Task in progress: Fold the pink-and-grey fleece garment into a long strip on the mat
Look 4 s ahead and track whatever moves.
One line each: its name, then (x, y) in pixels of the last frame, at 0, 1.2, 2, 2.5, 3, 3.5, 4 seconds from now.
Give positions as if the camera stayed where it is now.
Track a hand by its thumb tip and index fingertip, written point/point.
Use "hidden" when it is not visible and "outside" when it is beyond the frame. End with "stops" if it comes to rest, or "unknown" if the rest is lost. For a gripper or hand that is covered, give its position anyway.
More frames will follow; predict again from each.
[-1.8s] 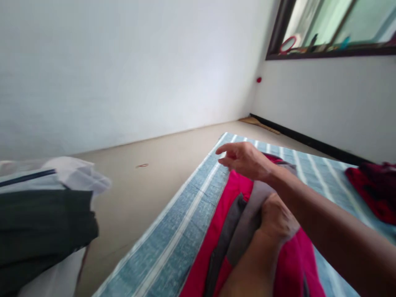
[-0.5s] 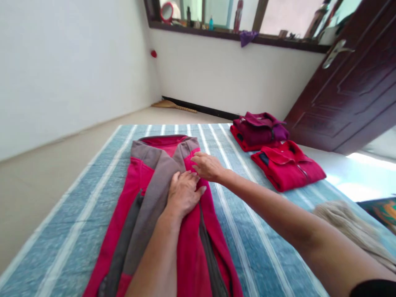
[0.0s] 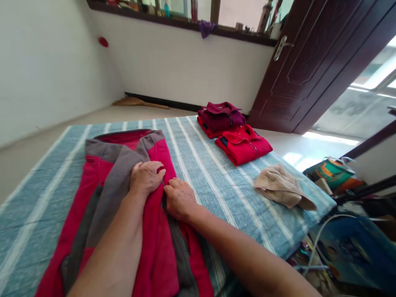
pink-and-grey fleece jacket: (127, 198) (133, 213) (133, 215) (129, 223) (130, 224) (131, 222) (127, 230)
left hand: (162, 167)/(163, 166) (166, 183)/(169, 181) (162, 192)/(164, 195) (167, 215)/(168, 214) (172, 215)/(172, 215) (166, 216)/(166, 220) (168, 216)/(170, 216)
right hand: (166, 196)/(165, 196) (167, 196)/(163, 193) (175, 195)/(169, 198) (179, 223)/(179, 226) (181, 218)/(178, 228) (174, 226)/(173, 233) (177, 220)/(169, 214)

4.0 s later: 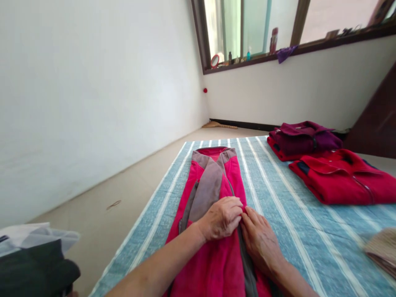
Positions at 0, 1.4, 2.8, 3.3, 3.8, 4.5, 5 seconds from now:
pink-and-grey fleece jacket: (212, 213) (212, 220) (213, 227) stops
left hand: (240, 217)/(241, 218) (176, 235)/(172, 232) (168, 262)/(170, 249) (165, 273)/(169, 255) (164, 272)/(168, 255) (167, 264)/(167, 251) (168, 264)/(168, 251)
right hand: (245, 225)/(238, 216) (262, 269)/(255, 250) unknown

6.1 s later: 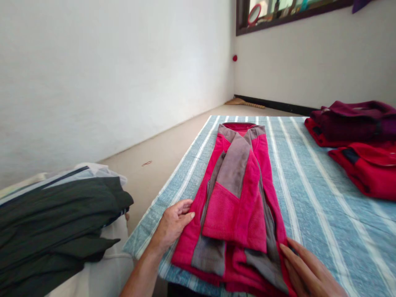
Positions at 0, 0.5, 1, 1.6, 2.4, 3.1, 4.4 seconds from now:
left hand: (196, 212)/(195, 202) (194, 212)/(194, 202) (198, 212)/(195, 202) (195, 221)/(193, 206) (193, 221)/(192, 207) (222, 245)/(240, 223) (223, 240)/(241, 219)
right hand: (291, 267)/(282, 250) (288, 268)/(280, 248) (291, 264)/(282, 246) (290, 276)/(282, 251) (289, 264)/(282, 245) (288, 263)/(281, 246) (285, 260)/(277, 246)

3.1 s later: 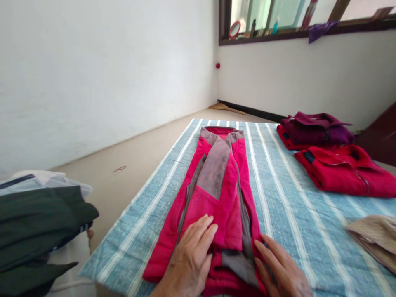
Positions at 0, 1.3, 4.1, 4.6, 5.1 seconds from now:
pink-and-grey fleece jacket: (215, 196) (215, 198) hidden (211, 204) (215, 199)

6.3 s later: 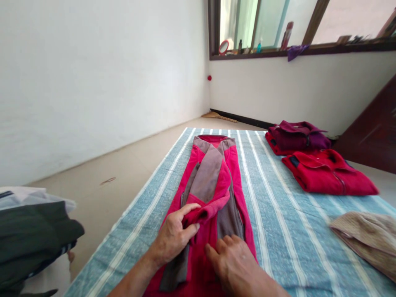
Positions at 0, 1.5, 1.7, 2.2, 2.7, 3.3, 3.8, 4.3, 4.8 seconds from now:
left hand: (198, 224)/(201, 210) (190, 219)/(193, 200) (191, 221)/(196, 203) (199, 237)/(214, 220) (200, 234)/(209, 218) (193, 223)/(195, 210) (195, 224)/(196, 211) (198, 227)/(200, 215) (200, 232)/(208, 217)
right hand: (213, 255)/(209, 256) (199, 260)/(198, 252) (196, 256)/(196, 252) (199, 269)/(198, 266) (234, 199)/(228, 198) (224, 208)/(227, 191) (214, 216)/(218, 195) (198, 250)/(204, 212) (187, 271)/(197, 237)

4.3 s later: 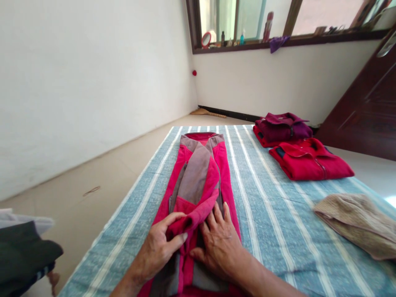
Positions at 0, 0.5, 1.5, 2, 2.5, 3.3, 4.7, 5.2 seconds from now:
pink-and-grey fleece jacket: (197, 205) (197, 206) (198, 213) (199, 215) (199, 213) (200, 210) stops
left hand: (186, 232)/(188, 219) (188, 237)/(196, 220) (192, 265)/(205, 232) (191, 261)/(202, 230) (193, 254)/(201, 228) (195, 240)/(190, 224) (185, 230)/(181, 222) (179, 230)/(176, 222)
right hand: (188, 255)/(193, 215) (178, 278)/(187, 241) outside/(193, 294) outside/(195, 291) outside/(194, 290) outside/(191, 288) outside/(193, 288) outside/(192, 288)

